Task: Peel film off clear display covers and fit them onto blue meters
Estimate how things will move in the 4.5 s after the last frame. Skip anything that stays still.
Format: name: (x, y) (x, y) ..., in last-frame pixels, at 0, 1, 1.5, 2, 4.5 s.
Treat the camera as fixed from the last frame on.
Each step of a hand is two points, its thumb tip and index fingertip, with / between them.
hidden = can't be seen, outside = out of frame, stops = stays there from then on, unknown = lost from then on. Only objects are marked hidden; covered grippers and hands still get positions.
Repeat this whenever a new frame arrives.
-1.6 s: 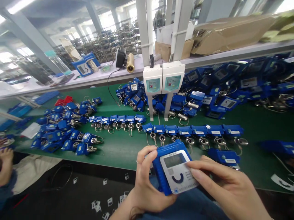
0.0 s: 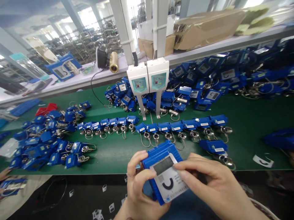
blue meter with display: (164, 172) (168, 146) (179, 146) (191, 147) (169, 152)
display cover with white printed face: (170, 177) (175, 150) (187, 150) (200, 149) hidden
right hand: (180, 171)/(173, 174) (197, 148)/(185, 135) unknown

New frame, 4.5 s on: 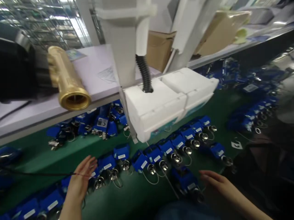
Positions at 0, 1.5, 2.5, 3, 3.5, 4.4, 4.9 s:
blue meter with display: (185, 180) (185, 180) (185, 180) (185, 180) (185, 180) (185, 181) outside
display cover with white printed face: hidden outside outside outside outside (219, 164) (238, 168)
left hand: (91, 161)/(91, 158) outside outside outside outside (187, 180)/(185, 181) outside/(234, 212)
right hand: (202, 177)/(199, 174) outside outside outside outside (236, 169)/(227, 170) outside/(230, 177)

